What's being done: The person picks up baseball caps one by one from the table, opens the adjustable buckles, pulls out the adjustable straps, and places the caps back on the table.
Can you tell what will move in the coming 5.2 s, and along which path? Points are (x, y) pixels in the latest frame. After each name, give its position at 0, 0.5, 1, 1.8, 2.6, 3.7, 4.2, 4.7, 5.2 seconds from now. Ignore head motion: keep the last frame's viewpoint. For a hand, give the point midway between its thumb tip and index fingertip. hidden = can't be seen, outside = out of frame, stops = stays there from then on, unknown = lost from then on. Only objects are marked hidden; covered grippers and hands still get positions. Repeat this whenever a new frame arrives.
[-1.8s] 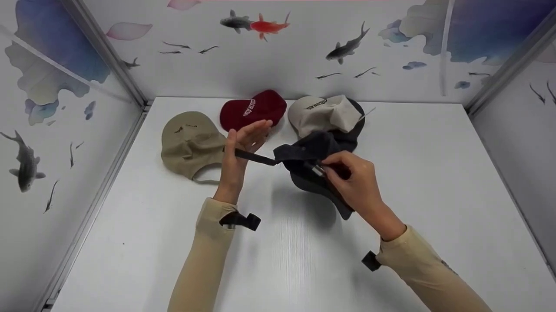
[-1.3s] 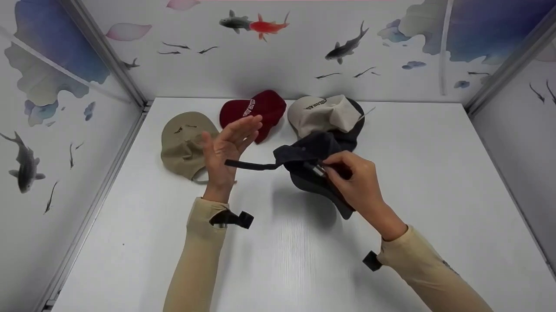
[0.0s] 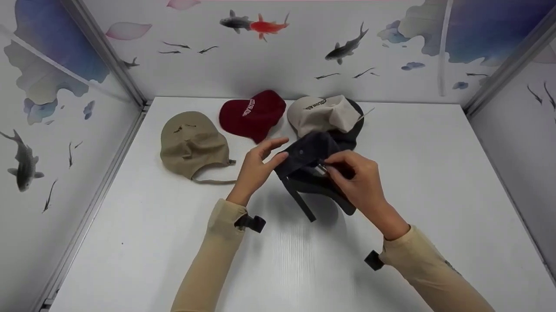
dark navy baseball cap: (314, 166) (315, 166) (314, 166) (318, 168) (324, 170) (340, 180) (355, 186) (374, 176) (388, 159)
left hand: (291, 147) (298, 150) (297, 158) (295, 155) (296, 157) (289, 155) (288, 158) stops
right hand: (330, 164) (330, 165) (327, 165) (323, 132) (329, 136) (353, 159) (368, 173) (385, 174) (404, 154)

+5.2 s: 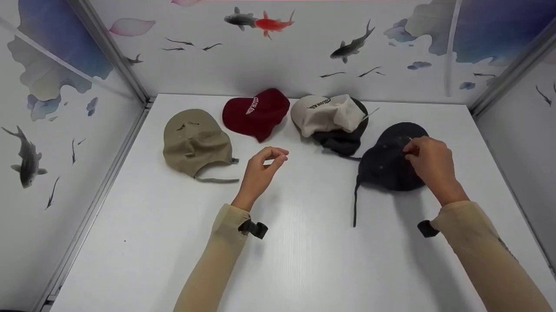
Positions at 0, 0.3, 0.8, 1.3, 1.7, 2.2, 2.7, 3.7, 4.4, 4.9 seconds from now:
dark navy baseball cap: (393, 159) (399, 147) (399, 140) (412, 137) stops
cream Colorado baseball cap: (327, 114) (327, 114) (327, 114) (327, 114) (327, 114) (320, 113) (318, 113) (321, 122) (323, 122) (320, 127)
right hand: (409, 154) (419, 143) (413, 132) (375, 117) (353, 112) (342, 112) (339, 117) (341, 99) (339, 98) (331, 102)

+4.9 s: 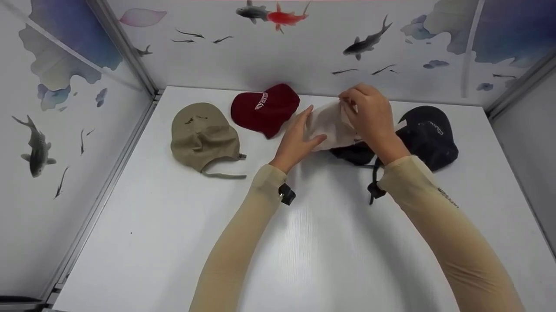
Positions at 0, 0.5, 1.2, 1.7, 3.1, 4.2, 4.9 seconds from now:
cream Colorado baseball cap: (333, 126) (329, 134) (325, 140) (326, 136) (317, 147) (319, 136) (316, 143)
left hand: (323, 122) (321, 122) (314, 135) (308, 129) (303, 135) (319, 156) (313, 144)
right hand: (344, 101) (340, 106) (342, 113) (357, 139) (353, 138) (348, 143) (330, 144)

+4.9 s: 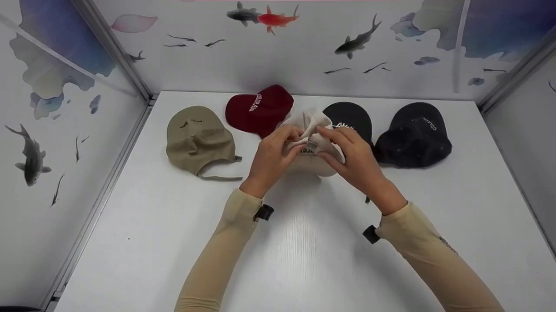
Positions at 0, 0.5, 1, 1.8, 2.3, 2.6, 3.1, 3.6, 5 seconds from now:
cream Colorado baseball cap: (309, 142) (308, 149) (310, 153) stops
left hand: (306, 144) (305, 144) (306, 143) (303, 142) (309, 148) (312, 153) (311, 155) (309, 157) (306, 157)
right hand: (323, 143) (325, 146) (324, 152) (323, 156) (324, 156) (323, 157) (324, 158) (318, 161) (318, 158)

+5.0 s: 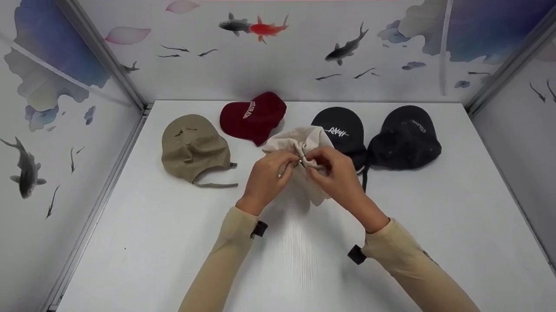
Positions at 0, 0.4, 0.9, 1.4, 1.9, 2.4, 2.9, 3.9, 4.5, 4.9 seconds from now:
left hand: (299, 162) (302, 165) (304, 160) (307, 164) (304, 168) (294, 164) (288, 161) (281, 162) (298, 177) (294, 176)
right hand: (311, 163) (311, 165) (314, 166) (313, 165) (311, 169) (313, 172) (317, 174) (311, 181) stops

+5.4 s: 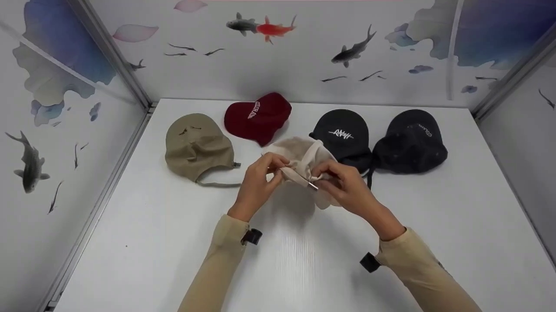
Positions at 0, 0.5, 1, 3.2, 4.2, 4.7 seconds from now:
cream Colorado baseball cap: (302, 166) (302, 166) (303, 165) (307, 209) (307, 208) (312, 203)
left hand: (287, 170) (304, 172) (295, 167) (303, 183) (299, 184) (292, 165)
right hand: (317, 182) (316, 182) (320, 180) (314, 183) (305, 212) (321, 190)

